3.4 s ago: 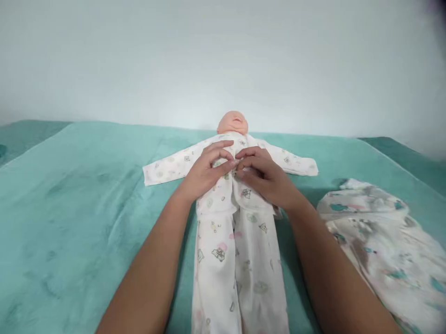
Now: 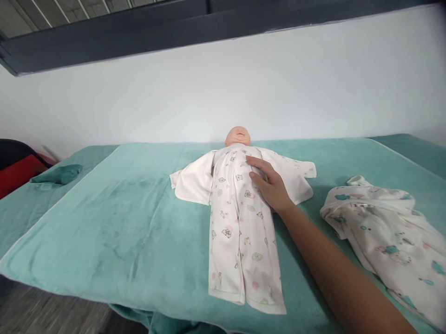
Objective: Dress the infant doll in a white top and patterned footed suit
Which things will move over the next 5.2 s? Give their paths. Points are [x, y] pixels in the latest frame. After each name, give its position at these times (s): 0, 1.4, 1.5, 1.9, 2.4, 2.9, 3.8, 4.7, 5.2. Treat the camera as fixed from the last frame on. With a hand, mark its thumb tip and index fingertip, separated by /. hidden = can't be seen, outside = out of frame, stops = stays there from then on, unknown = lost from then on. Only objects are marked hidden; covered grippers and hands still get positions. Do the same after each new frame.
infant doll: [238, 161] [238, 161] [238, 161] [239, 163] [252, 160] [248, 167] [245, 158] [226, 161] [225, 164]
white baby top with pastel print: [198, 180] [198, 180] [198, 180] [210, 190] [212, 188] [210, 191] [289, 188] [274, 185] [275, 182]
right hand: [251, 174]/[247, 164] [244, 179]/[238, 169] [237, 178]/[231, 168] [211, 167]/[216, 162] [222, 162]/[221, 154] [216, 165]/[215, 158] [279, 163]/[272, 154] [296, 169]/[290, 157] [296, 163]/[296, 154]

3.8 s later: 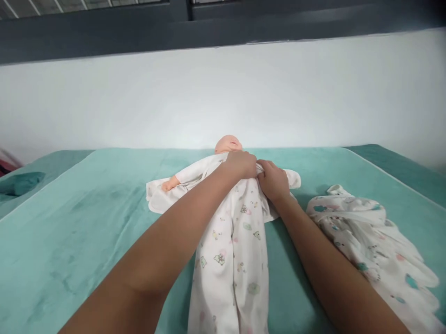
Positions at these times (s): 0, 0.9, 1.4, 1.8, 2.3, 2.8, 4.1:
infant doll: [229, 167] [210, 170] [209, 173] [211, 172] [219, 188] stops
white baby top with pastel print: [272, 199] [257, 197] [257, 194] [266, 233] stops
white baby pants with pastel print: [233, 255] [233, 255] [233, 255] [233, 255] [218, 261] [215, 289] [208, 307]
left hand: [255, 174]/[250, 172] [230, 164]/[232, 153] [230, 164]/[232, 154] [206, 168]/[204, 164] [205, 186]/[197, 190] [201, 248]/[195, 225] outside/[203, 275]
right hand: [263, 172]/[256, 163] [279, 178]/[273, 166] [279, 173]/[278, 163] [281, 167]/[269, 161] [229, 180]/[233, 175] [244, 206]/[251, 217] outside/[236, 268]

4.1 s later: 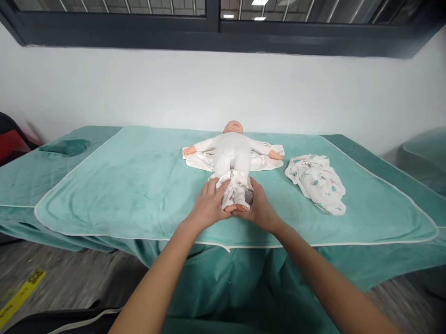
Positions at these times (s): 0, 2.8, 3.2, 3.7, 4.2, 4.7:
white baby pants with pastel print: [234, 191] [246, 280] [241, 279] [233, 278] [225, 277] [238, 276]
right hand: [232, 214]/[247, 179] [267, 277]/[263, 275] unknown

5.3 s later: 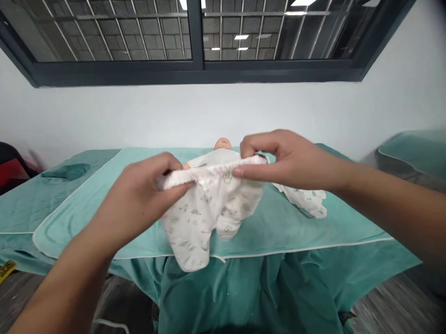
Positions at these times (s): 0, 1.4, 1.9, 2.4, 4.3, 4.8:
infant doll: [222, 156] [221, 168] [208, 156] [154, 164] [161, 161] [161, 161]
white baby pants with pastel print: [209, 204] [193, 192] [184, 198] [184, 198] hidden hidden
left hand: [193, 183]/[182, 186] [191, 181]/[187, 175] [197, 156]/[201, 157] [140, 174]/[136, 172] unknown
right hand: [228, 176]/[249, 179] [220, 157]/[223, 152] [204, 139]/[207, 145] [179, 154]/[186, 157] unknown

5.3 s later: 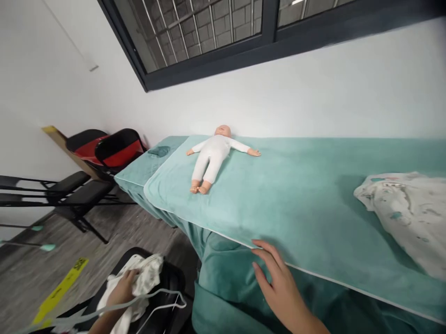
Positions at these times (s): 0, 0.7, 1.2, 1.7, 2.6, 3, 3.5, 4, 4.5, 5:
white baby top with pastel print: [118, 299] [143, 297] hidden hidden hidden hidden hidden hidden hidden hidden
white baby pants with pastel print: [145, 275] [161, 284] hidden hidden hidden hidden hidden hidden hidden hidden
white baby top with teal print: [408, 213] [408, 213] [408, 213] [402, 204] [339, 186] [308, 177] [315, 203] [289, 189] [291, 195] [281, 191]
left hand: [137, 288]/[145, 271] [149, 331]/[160, 309] unknown
right hand: [258, 264]/[250, 253] [251, 297]/[248, 286] unknown

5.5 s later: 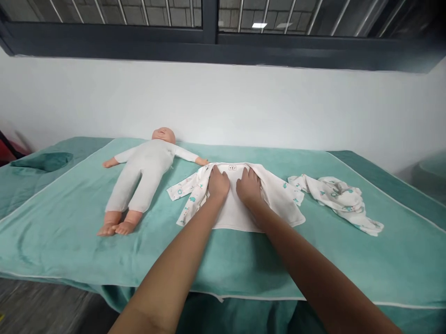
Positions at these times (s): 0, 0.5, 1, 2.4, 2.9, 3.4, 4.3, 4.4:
left hand: [222, 174]/[216, 167] [222, 179]/[218, 172] [211, 197]/[214, 188] [174, 192]/[181, 186] [175, 189]/[180, 185] stops
right hand: [242, 180]/[245, 169] [239, 178]/[244, 171] [233, 206]/[235, 192] [302, 184]/[302, 183] [300, 183]/[301, 180] [298, 185]/[296, 172] [277, 181]/[272, 176] [252, 184]/[248, 177]

